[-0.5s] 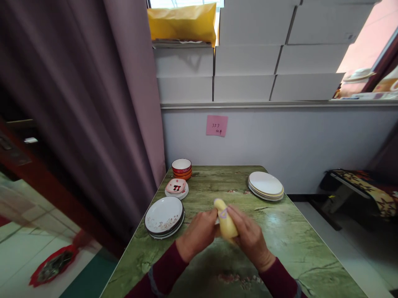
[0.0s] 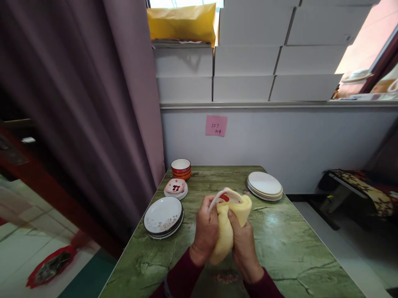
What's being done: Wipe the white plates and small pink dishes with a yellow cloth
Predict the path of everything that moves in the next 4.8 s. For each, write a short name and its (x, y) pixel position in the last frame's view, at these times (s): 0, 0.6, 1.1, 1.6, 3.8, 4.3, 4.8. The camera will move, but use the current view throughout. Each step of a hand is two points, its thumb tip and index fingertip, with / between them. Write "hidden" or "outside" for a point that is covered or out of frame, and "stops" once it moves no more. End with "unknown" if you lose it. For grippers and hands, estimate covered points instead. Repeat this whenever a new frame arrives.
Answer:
yellow cloth: (229, 225) (227, 220) (230, 225) (229, 221) (229, 214) (210, 224) (235, 214)
small square pink dish with red print: (223, 200) (220, 215) (222, 215) (219, 208) (210, 208) (216, 212) (222, 216)
left hand: (218, 202)/(222, 202) (217, 218)/(222, 216) (218, 221)/(225, 221) (215, 211)/(219, 213) (221, 213)/(215, 226) unknown
right hand: (229, 211)/(229, 207) (229, 221)/(227, 208) (230, 221)/(231, 209) (232, 214)/(230, 205) (229, 201)/(225, 200) (207, 219)/(205, 198) (229, 203)/(227, 210)

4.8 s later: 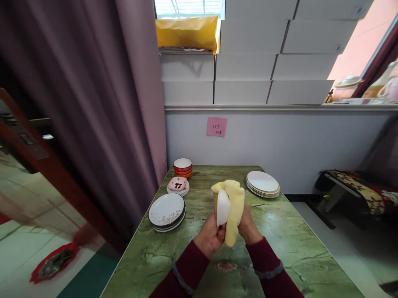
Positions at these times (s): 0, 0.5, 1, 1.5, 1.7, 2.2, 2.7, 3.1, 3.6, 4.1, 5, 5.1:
yellow cloth: (233, 205) (238, 230) (237, 239) (240, 227) (238, 233) (240, 250) (243, 240) (247, 249) (260, 254) (225, 229) (245, 274) (249, 275)
small square pink dish with red print: (222, 208) (222, 211) (225, 223) (227, 231) (228, 236) (230, 232) (230, 240) (234, 238) (222, 230) (217, 241) (224, 233) (220, 233)
left hand: (228, 210)/(227, 221) (219, 203)/(219, 204) (220, 213)/(221, 217) (229, 232)/(236, 224) (233, 242)/(238, 233) (227, 235)/(234, 236) (229, 242)/(235, 241) (234, 247)/(241, 243) (210, 223)/(221, 220) (211, 225)/(221, 221) (213, 227)/(227, 228) (209, 225)/(223, 223)
right hand: (228, 196)/(226, 202) (252, 208)/(223, 205) (231, 219)/(231, 219) (231, 228)/(237, 217) (232, 236)/(234, 221) (234, 234)/(237, 228) (237, 239)/(241, 226) (238, 239)/(244, 230) (275, 231)/(273, 226) (222, 238)/(218, 224) (238, 255)/(233, 260) (245, 253)/(237, 258)

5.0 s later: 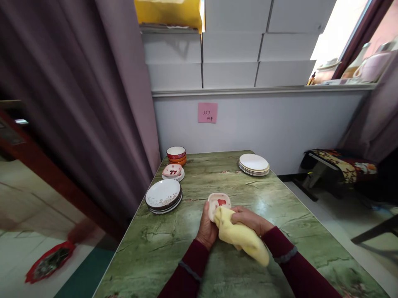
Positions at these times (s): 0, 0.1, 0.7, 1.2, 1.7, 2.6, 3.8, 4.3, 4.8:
yellow cloth: (239, 234) (242, 234) (216, 206) (222, 201) (226, 204) (210, 202) (216, 209) (221, 196) (228, 195)
small square pink dish with red print: (219, 205) (215, 206) (214, 207) (213, 207) (212, 205) hidden hidden (210, 204) (216, 203)
left hand: (208, 201)/(222, 201) (205, 200)/(217, 198) (219, 208)/(214, 202) (216, 205)/(215, 200) (215, 204)/(214, 199) unknown
right hand: (232, 220)/(229, 225) (238, 217)/(232, 222) (223, 218)/(207, 202) (220, 205)/(219, 193) (221, 206)/(225, 197) (222, 207)/(212, 193) (219, 211)/(211, 206) (221, 203)/(223, 190) (229, 201)/(229, 190)

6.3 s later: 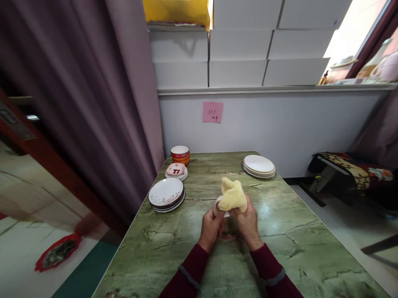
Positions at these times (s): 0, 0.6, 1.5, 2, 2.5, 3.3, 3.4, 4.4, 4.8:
yellow cloth: (233, 196) (216, 198) (220, 200) (225, 197) (230, 203) (237, 199) (241, 198) (228, 188) (213, 208)
small square pink dish with red print: (220, 205) hidden hidden (214, 218) (216, 214) (217, 202) (216, 202) (222, 210) (223, 211)
left hand: (225, 211)/(224, 210) (218, 209)/(221, 217) (221, 215)/(227, 221) (215, 216)/(219, 240) (227, 220)/(231, 233) (208, 202)/(212, 196) (207, 202)/(211, 195) (216, 208)/(221, 203) unknown
right hand: (232, 205)/(235, 194) (222, 206)/(222, 190) (218, 210)/(222, 191) (234, 197)/(221, 210) (230, 198)/(224, 202) (245, 191)/(239, 191) (245, 191)/(239, 191) (231, 189)/(231, 189) (215, 221)/(213, 205)

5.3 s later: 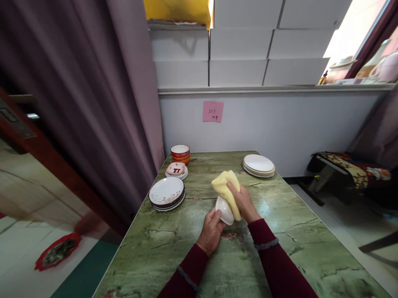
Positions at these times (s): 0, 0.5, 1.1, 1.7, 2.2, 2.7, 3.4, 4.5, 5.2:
yellow cloth: (227, 189) (244, 193) (231, 204) (227, 200) (234, 201) (236, 206) (223, 208) (225, 210) (214, 211)
small square pink dish with red print: (225, 210) (217, 199) (218, 202) (217, 206) (222, 203) (225, 203) (214, 213) (212, 204) hidden
left hand: (222, 209)/(226, 204) (220, 210)/(223, 204) (227, 221)/(236, 211) (230, 225)/(238, 216) (230, 225)/(239, 215) (226, 215)/(224, 203) (215, 215)/(220, 205) (211, 208)/(215, 203) unknown
right hand: (229, 184)/(226, 185) (256, 188)/(238, 184) (236, 192)/(242, 180) (225, 198)/(232, 189) (232, 202)/(234, 195) (232, 202)/(236, 200) (225, 213)/(222, 199) (222, 210)/(229, 200) (216, 214)/(207, 210)

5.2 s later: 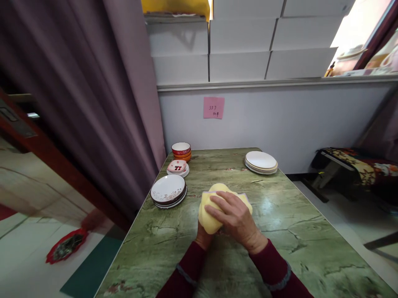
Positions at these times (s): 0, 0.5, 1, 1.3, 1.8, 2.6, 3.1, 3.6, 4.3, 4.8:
yellow cloth: (215, 209) (214, 206) (226, 204) (227, 201) (215, 204) (226, 199) (221, 201) (232, 202) (222, 200) (231, 202)
right hand: (217, 212)/(208, 207) (224, 209)/(218, 194) (225, 208)/(229, 194) (233, 205)/(232, 190) (225, 208)/(220, 192) (233, 203)/(231, 189) (227, 204)/(228, 190) (229, 202)/(232, 198) (230, 203)/(226, 189) (228, 204)/(233, 196)

